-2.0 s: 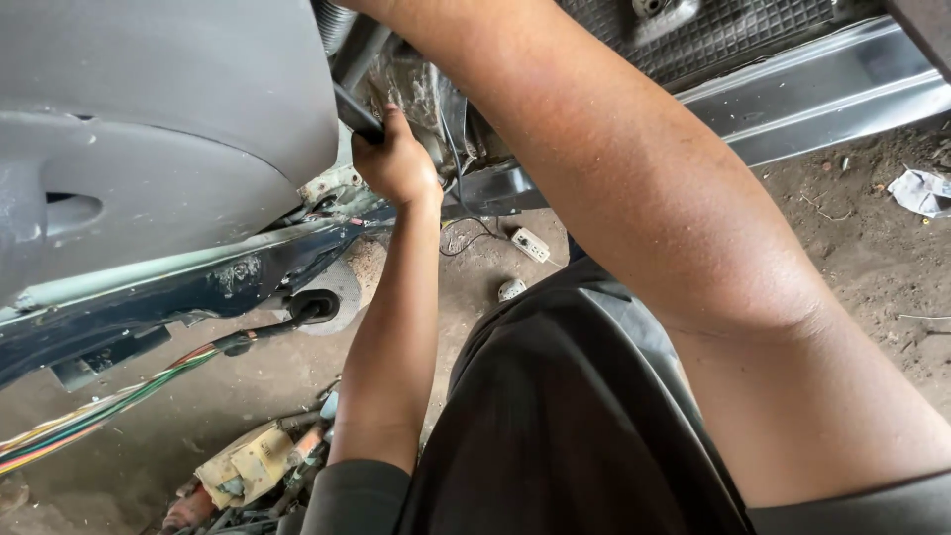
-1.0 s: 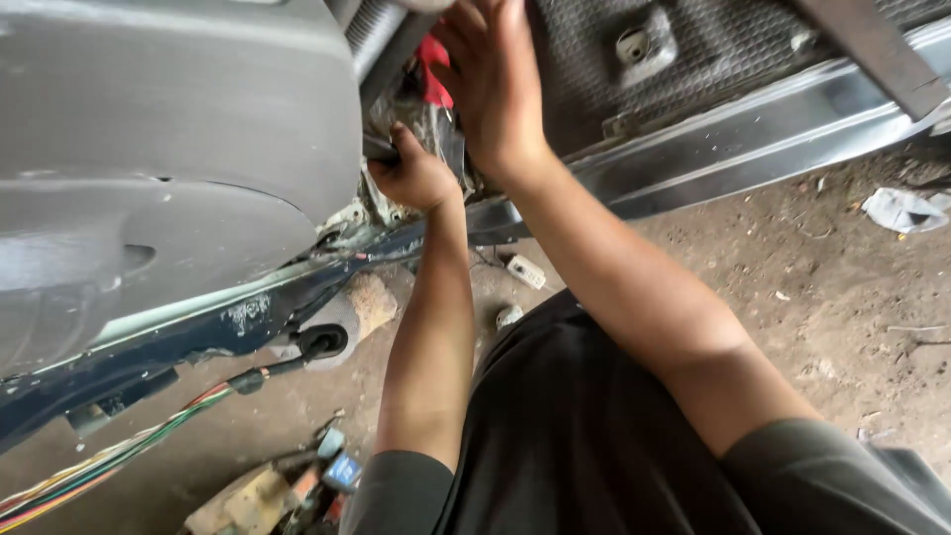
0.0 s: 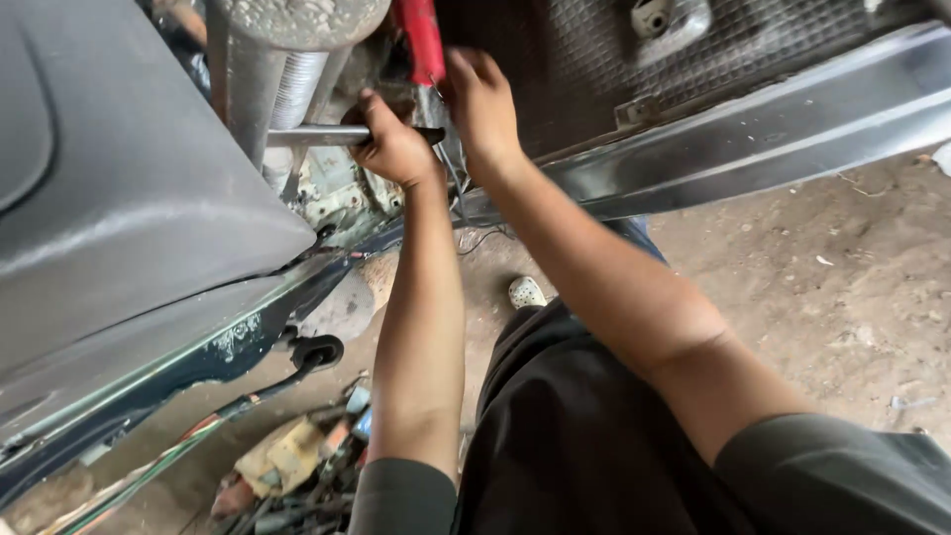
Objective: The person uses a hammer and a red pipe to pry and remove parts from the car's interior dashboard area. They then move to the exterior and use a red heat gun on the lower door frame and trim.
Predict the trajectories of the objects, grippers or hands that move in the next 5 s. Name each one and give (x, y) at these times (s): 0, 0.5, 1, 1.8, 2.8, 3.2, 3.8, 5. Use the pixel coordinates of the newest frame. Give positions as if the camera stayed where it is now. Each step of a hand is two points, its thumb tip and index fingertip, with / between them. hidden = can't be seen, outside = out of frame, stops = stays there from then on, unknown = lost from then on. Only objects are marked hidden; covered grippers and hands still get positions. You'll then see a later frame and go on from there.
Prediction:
red heat gun: (421, 36) (421, 36) (421, 36) (421, 36) (421, 36) (421, 36) (421, 36) (451, 149)
dark flat metal bar: (345, 135) (343, 123) (369, 166) (381, 144) hidden hidden (441, 134) hidden
steel screw jack: (290, 59) (266, 110) (301, 96) (326, 65) (348, 87) (383, 145) hidden hidden
left hand: (364, 99)/(372, 102) (369, 197)/(313, 182) (319, 200)/(254, 189) (326, 220)/(260, 205) (350, 207)/(293, 181) (337, 177)/(299, 162) (428, 234)/(411, 217) (508, 137)/(507, 133)
right hand: (452, 54)/(434, 62) (459, 83)/(434, 92) (482, 131)/(458, 137) (482, 99)/(458, 97) (401, 41)/(374, 33) outside (558, 77)/(522, 84) (421, 109)/(412, 105)

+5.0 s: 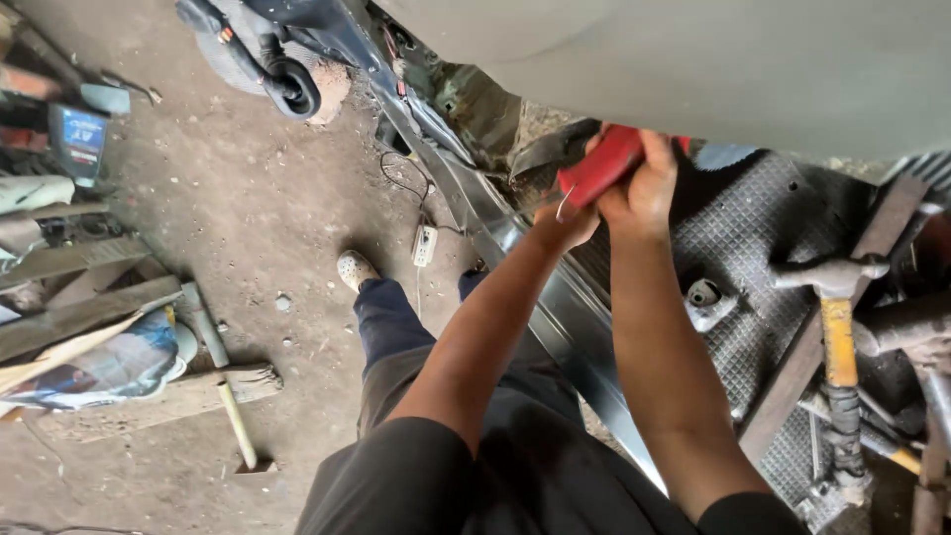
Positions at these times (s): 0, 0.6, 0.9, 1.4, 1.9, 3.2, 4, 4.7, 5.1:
red heat gun: (612, 153) (542, 147) (519, 140) (529, 140) (540, 127) (493, 142) (503, 135) (515, 142) (527, 140)
left hand: (592, 193)/(590, 190) (526, 291)/(515, 274) (499, 308)/(484, 289) (543, 282)/(503, 252) (511, 239)/(497, 226) (540, 247)/(514, 228) (541, 240)/(518, 229) (533, 216)/(502, 187) (529, 215)/(487, 194)
right hand: (650, 119)/(643, 106) (529, 175)/(530, 143) (512, 187)/(505, 153) (508, 173)/(496, 142) (509, 158)/(508, 158) (465, 190)/(465, 186) (468, 174)/(469, 175) (477, 173)/(476, 173) (482, 163)/(481, 160)

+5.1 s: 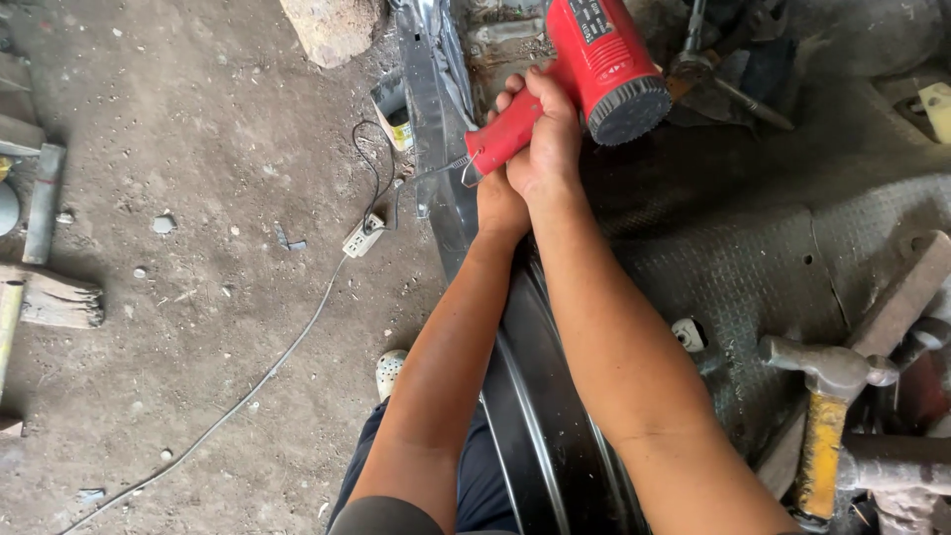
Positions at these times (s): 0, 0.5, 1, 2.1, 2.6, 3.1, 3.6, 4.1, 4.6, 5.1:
red heat gun: (591, 71) (589, 75) (637, 48) (628, 63) (626, 60) (638, 54) (645, 68) (644, 63) (646, 67) (666, 77)
left hand: (548, 166)/(509, 127) (543, 155)/(510, 121) (531, 155)/(508, 138) (537, 132)/(542, 104) (535, 128)/(545, 99) (528, 127)/(530, 104) (535, 129)/(536, 99) (539, 137)/(540, 105) (569, 248)/(562, 224) (851, 459)/(868, 422)
right hand: (534, 70)/(531, 71) (533, 58)/(532, 60) (567, 78)/(578, 58) (561, 79)/(566, 78) (555, 84)/(563, 74) (565, 73)/(573, 58) (570, 77)/(577, 62) (567, 80)/(576, 64) (574, 81)/(581, 68) (599, 84)/(599, 70)

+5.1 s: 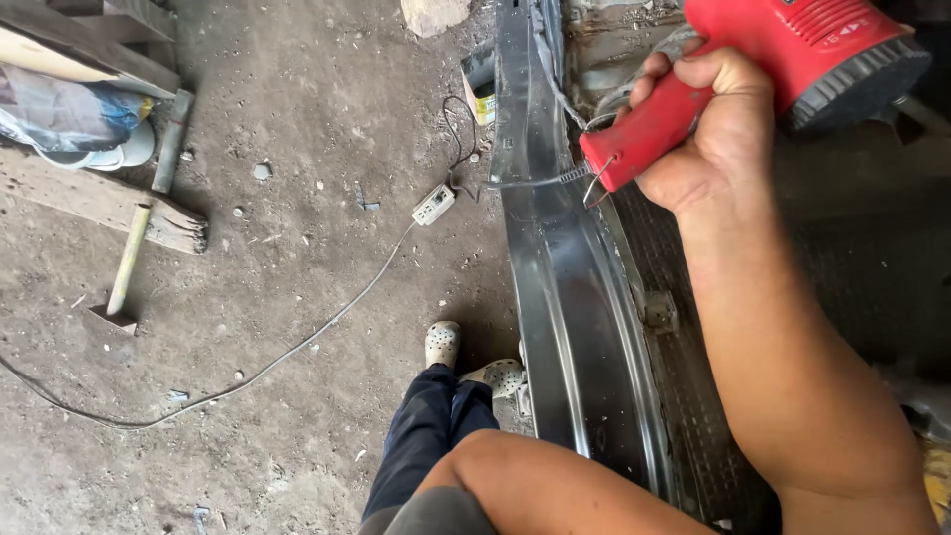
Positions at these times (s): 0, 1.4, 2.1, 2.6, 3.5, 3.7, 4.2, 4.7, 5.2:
red heat gun: (773, 52) outside (819, 0) outside (818, 14) (818, 18) (802, 18) (818, 19) (825, 11)
right hand: (688, 61)/(690, 49) outside (729, 17)/(755, 15) (731, 15)/(736, 24) (749, 18)/(744, 36) (752, 22)/(751, 38) (731, 31)/(723, 63) (750, 20)/(760, 26) (753, 24)/(766, 30)

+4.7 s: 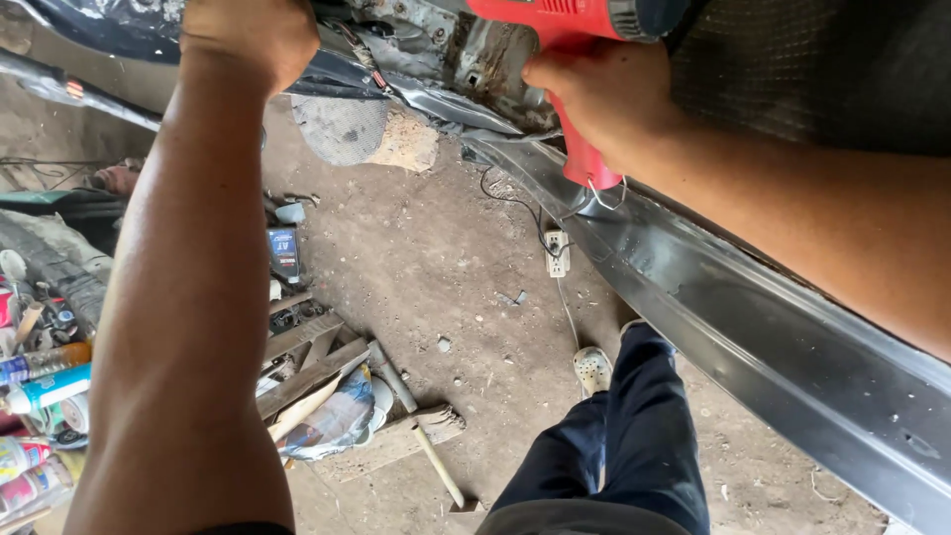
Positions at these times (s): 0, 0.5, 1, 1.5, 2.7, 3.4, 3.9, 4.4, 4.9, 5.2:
red heat gun: (568, 21) (563, 15) (561, 13) (569, 10) (592, 15) (562, 24) (574, 24) stops
left hand: (285, 18)/(284, 33) (295, 16)/(296, 20) (294, 26)/(295, 26) (280, 44)/(286, 34) (309, 37)/(304, 25) (295, 63)/(289, 57) (297, 61)/(296, 50) (305, 62)/(306, 52) (298, 68)/(307, 58) (299, 67)/(307, 57)
right hand: (527, 78)/(541, 66) (531, 79)/(546, 65) (532, 78)/(544, 63) (537, 73)/(552, 64) (557, 89)/(574, 69) (532, 100)/(546, 83) (544, 101)/(556, 76) (543, 96)/(557, 73) stops

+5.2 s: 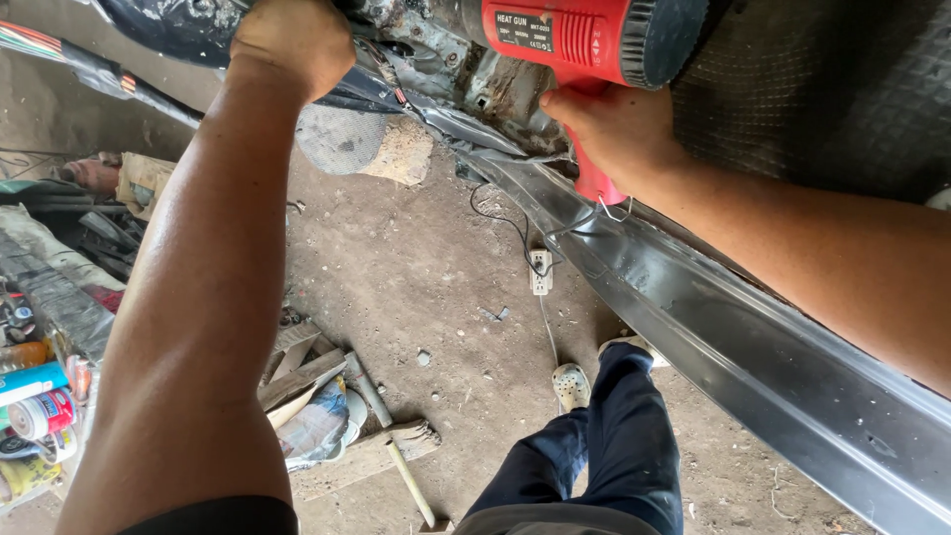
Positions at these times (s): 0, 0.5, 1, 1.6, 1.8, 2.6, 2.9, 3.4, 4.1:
red heat gun: (576, 42) (576, 42) (577, 42) (577, 42) (577, 43) (533, 27) (541, 29) (532, 22) (535, 34)
left hand: (305, 58)/(313, 49) (300, 58)/(312, 54) (301, 60)/(313, 51) (306, 52)/(315, 48) (298, 53)/(305, 52) (335, 59)/(332, 57) (329, 45)/(328, 43) (301, 46)/(299, 42) (310, 45)/(316, 38)
right hand: (547, 104)/(561, 78) (548, 104)/(563, 77) (547, 104)/(562, 79) (546, 104)/(559, 86) (546, 106)/(561, 87) (507, 78)/(517, 66) (506, 70)/(519, 64) (502, 65)/(515, 65) (504, 63)/(514, 61)

